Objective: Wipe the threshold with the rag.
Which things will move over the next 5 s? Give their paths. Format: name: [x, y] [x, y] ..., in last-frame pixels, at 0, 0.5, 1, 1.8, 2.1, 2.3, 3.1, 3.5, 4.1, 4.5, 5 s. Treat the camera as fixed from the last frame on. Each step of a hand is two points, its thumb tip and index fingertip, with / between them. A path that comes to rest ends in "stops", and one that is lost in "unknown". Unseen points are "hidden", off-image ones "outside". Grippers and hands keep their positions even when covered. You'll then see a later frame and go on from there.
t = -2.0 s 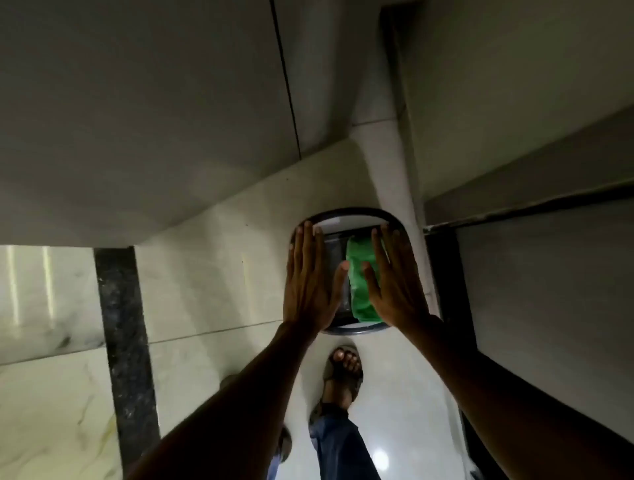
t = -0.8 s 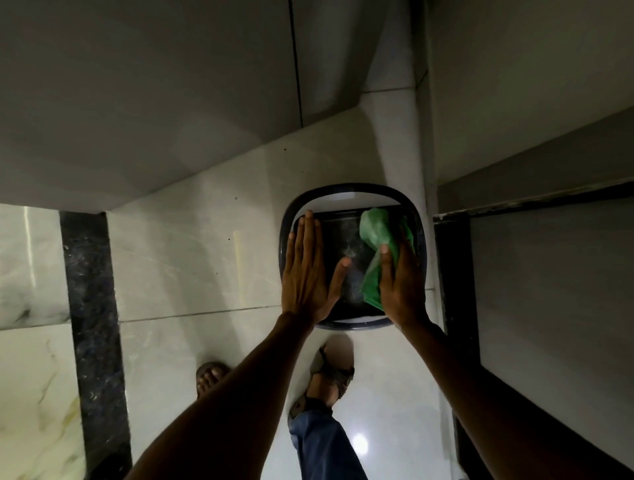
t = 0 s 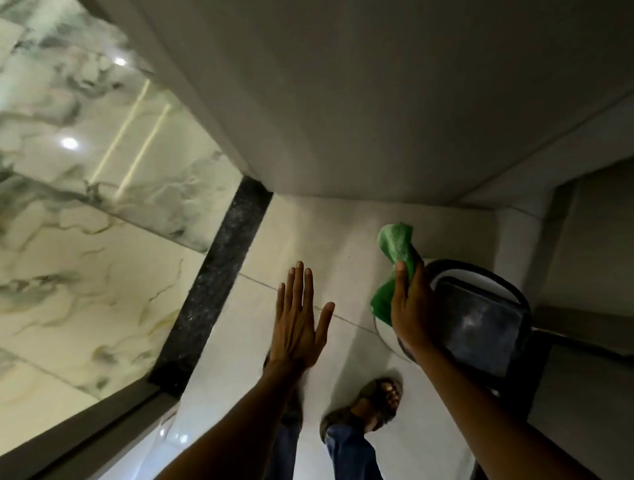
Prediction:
green rag: [394, 269] [254, 281] [209, 295] [198, 318] [193, 330] [191, 336] [205, 314] [214, 277] [234, 237] [245, 217] [231, 234]
left hand: [329, 305]/[305, 270] [209, 332]/[175, 316] [179, 350]/[150, 351] [181, 375]/[162, 371] [179, 375]/[161, 371] [179, 377]/[162, 371] [185, 362]/[163, 360] [189, 343]/[168, 340] stops
right hand: [398, 267]/[406, 248] [255, 274]/[261, 251] [208, 289]/[209, 272] [184, 330]/[175, 312] [179, 344]/[168, 329] [181, 352]/[166, 341] [199, 329]/[181, 319] [206, 288]/[192, 275] [225, 242]/[217, 225] [235, 218]/[232, 200] [220, 238]/[215, 220]

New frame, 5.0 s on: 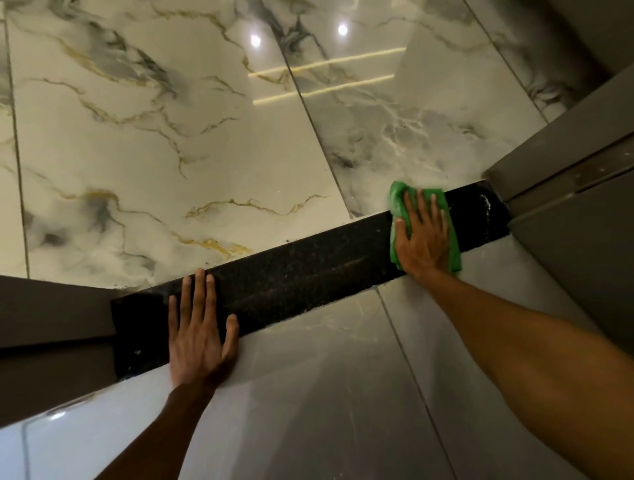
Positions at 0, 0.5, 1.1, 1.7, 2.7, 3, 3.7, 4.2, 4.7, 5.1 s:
green rag: [424, 229] [286, 277] [340, 278] [454, 235] [419, 227] [377, 242] [305, 271] [280, 288] [324, 271] [423, 238]
left hand: [230, 314]/[204, 277] [221, 321]/[204, 277] [225, 320]/[205, 277] [228, 319]/[205, 277] [231, 317]/[206, 277] [228, 318]/[204, 277] [225, 317]/[205, 276] stops
right hand: [400, 218]/[414, 190] [259, 274]/[260, 240] [319, 274]/[319, 241] [447, 217]/[465, 199] [397, 211]/[407, 193] [353, 229]/[359, 206] [275, 268]/[278, 236] [246, 293]/[255, 253] [297, 273]/[299, 238] [401, 226]/[416, 200]

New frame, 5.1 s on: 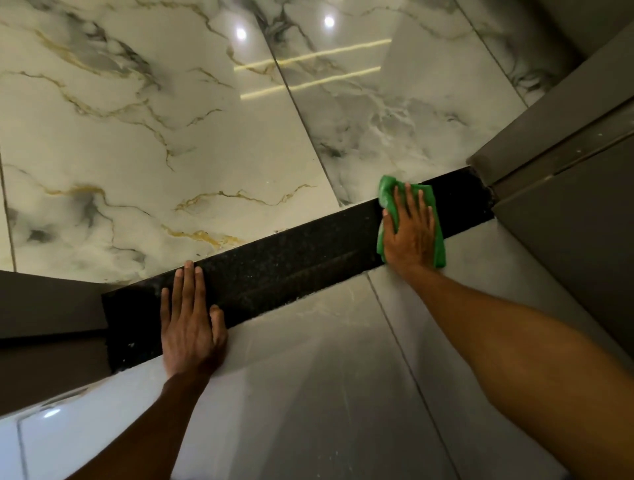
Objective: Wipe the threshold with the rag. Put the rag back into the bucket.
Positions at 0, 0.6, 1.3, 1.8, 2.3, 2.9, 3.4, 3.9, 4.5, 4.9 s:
green rag: [410, 223] [458, 213] [337, 259] [294, 273] [278, 283] [280, 294] [306, 309] [395, 387] outside hidden
left hand: [212, 305]/[193, 268] [212, 305]/[191, 268] [217, 300]/[191, 268] [215, 297]/[189, 267] [213, 297]/[192, 267] [211, 297]/[192, 267] [209, 297]/[192, 268] [260, 343]/[246, 289] unknown
right hand: [388, 212]/[402, 186] [444, 200]/[466, 187] [311, 251]/[325, 220] [264, 271]/[274, 235] [249, 288]/[249, 252] [255, 309]/[241, 279] [292, 322]/[274, 302] [423, 365]/[404, 350] outside unknown

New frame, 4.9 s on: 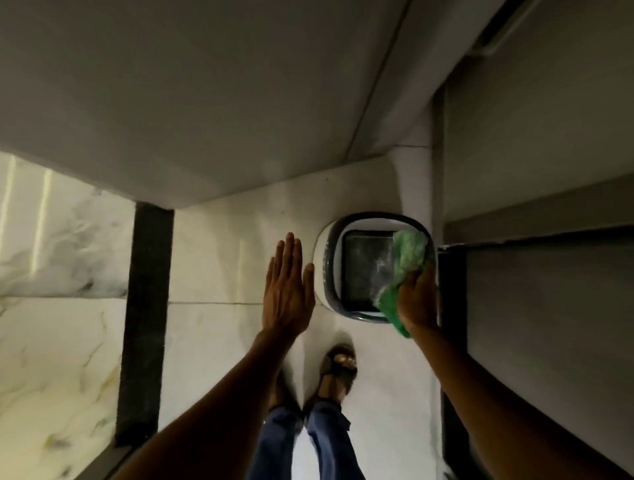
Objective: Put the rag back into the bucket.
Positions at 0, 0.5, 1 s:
left hand: [308, 266]/[294, 239] [374, 266]/[363, 241] [366, 274]/[351, 241]
right hand: [415, 270]/[424, 259] [397, 276]/[412, 256] [395, 276]/[409, 256]

